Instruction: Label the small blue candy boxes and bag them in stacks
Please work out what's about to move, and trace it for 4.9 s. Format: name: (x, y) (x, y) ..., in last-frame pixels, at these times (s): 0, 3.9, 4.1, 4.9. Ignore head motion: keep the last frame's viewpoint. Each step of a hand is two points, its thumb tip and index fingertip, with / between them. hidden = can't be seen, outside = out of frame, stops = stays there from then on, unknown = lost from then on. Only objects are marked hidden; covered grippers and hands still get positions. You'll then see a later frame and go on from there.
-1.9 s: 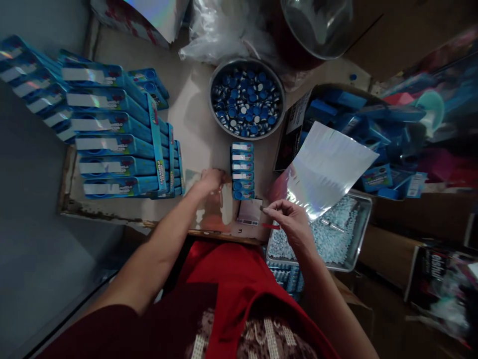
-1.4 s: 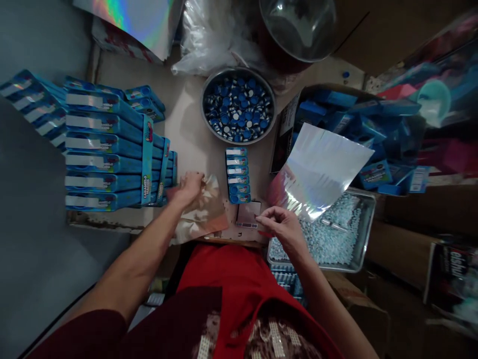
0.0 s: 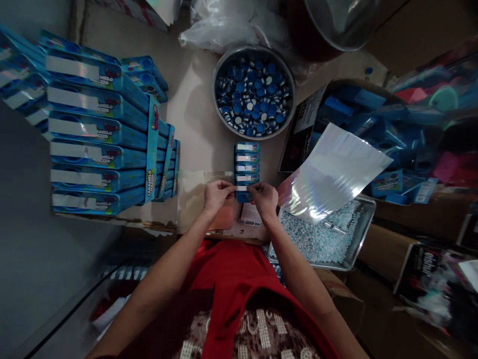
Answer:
stack of clear plastic bags: (202, 202) (200, 224) (198, 229) (207, 246)
left hand: (237, 186)/(233, 187) (200, 249)/(201, 250) (182, 229)/(175, 221) (196, 244)/(195, 224)
right hand: (249, 185)/(251, 189) (210, 230)/(207, 223) (217, 227)/(217, 219) (233, 199)/(266, 191)

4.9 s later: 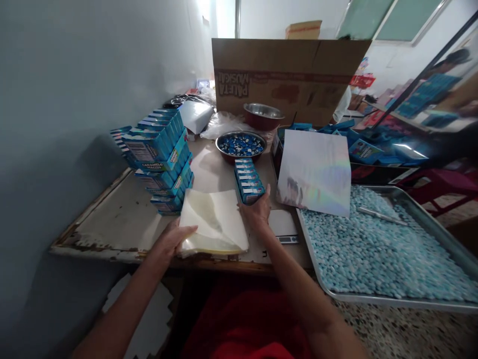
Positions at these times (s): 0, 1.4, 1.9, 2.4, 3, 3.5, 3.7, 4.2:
tray of blue candy boxes: (249, 182) (214, 229) (214, 229) (219, 236) (217, 265) stops
stack of clear plastic bags: (214, 222) (267, 168) (251, 188) (236, 188) stops
clear plastic bag: hidden hidden hidden hidden (246, 200) (224, 183) (224, 194) (227, 195)
left hand: (200, 226)/(201, 220) (254, 170)/(252, 164) (235, 186)/(229, 183) (215, 200)/(218, 204) (217, 230)/(223, 229) (222, 208)/(218, 194) (222, 212)/(220, 209) (206, 214)/(208, 217)
right hand: (241, 204)/(269, 186) (263, 268)/(263, 254) (249, 213)/(249, 210) unknown

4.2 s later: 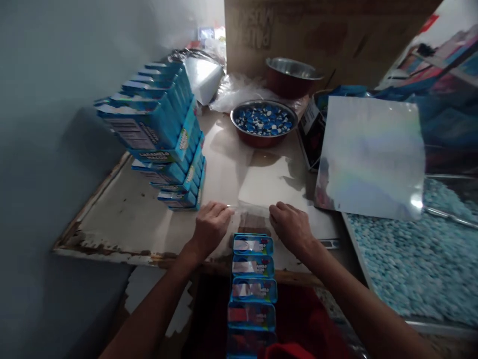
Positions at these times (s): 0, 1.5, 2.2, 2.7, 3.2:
tray of blue candy boxes: (252, 294) (252, 294) (253, 282) (259, 311) (264, 318)
clear plastic bag: (252, 189) (251, 210) (249, 224) (260, 264) (262, 296)
left hand: (229, 213)/(230, 217) (226, 244)/(229, 243) (228, 249)/(231, 259) (230, 319)/(239, 320) outside/(243, 347)
right hand: (275, 215)/(275, 220) (277, 249)/(274, 249) (273, 266)/(272, 254) (283, 336)/(278, 322) unknown

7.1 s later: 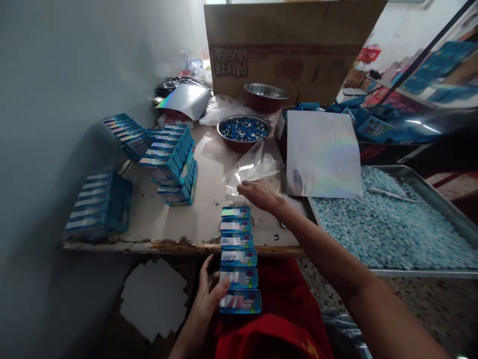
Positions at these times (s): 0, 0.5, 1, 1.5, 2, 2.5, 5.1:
tray of blue candy boxes: hidden (236, 257) (236, 257) (236, 257) (235, 251) (237, 257) (237, 280)
clear plastic bag: (249, 171) (238, 192) (243, 199) (238, 195) (237, 197) (237, 207) (237, 280)
right hand: (244, 190)/(244, 193) (236, 203)/(235, 206) (256, 216)/(258, 221) (252, 213)/(254, 219) (252, 213)/(251, 218) (256, 226)/(252, 222) unknown

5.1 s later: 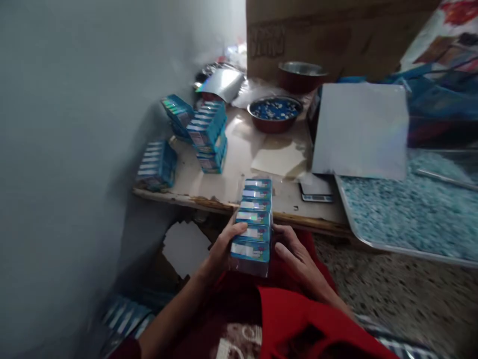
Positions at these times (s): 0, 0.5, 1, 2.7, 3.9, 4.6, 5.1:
tray of blue candy boxes: (252, 223) (184, 176) (129, 138) (148, 139) stops
tray of blue candy boxes: (208, 126) (208, 126) (208, 126) hidden (242, 220) (243, 211) (243, 217)
clear plastic bag: (252, 225) (184, 177) (129, 138) (148, 139) stops
clear plastic bag: hidden hidden hidden (278, 153) (252, 167) (245, 151) (245, 168)

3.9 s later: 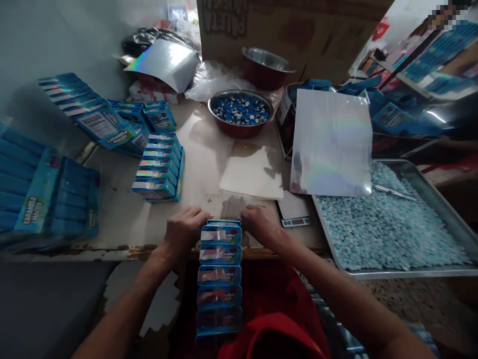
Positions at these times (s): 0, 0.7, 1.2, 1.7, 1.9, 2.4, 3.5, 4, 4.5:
tray of blue candy boxes: (220, 282) (220, 274) (221, 277) (221, 273) (221, 279) (231, 280) (228, 229) (227, 224) (228, 230)
clear plastic bag: (226, 194) (216, 187) (218, 210) (220, 214) (220, 222) (234, 269) (231, 234) stops
left hand: (208, 217)/(205, 223) (195, 228)/(195, 226) (196, 259)/(196, 260) (198, 247)/(197, 247) (202, 262)/(206, 261) (219, 349)/(229, 338) (221, 285)/(227, 273) (217, 285)/(214, 267) (227, 241)/(223, 220)
right hand: (242, 218)/(246, 221) (240, 226)/(243, 234) (244, 251)/(243, 253) (245, 240)/(241, 242) (243, 262)/(241, 266) (275, 341)/(276, 338) (260, 282)/(255, 270) (254, 288)/(252, 273) unknown

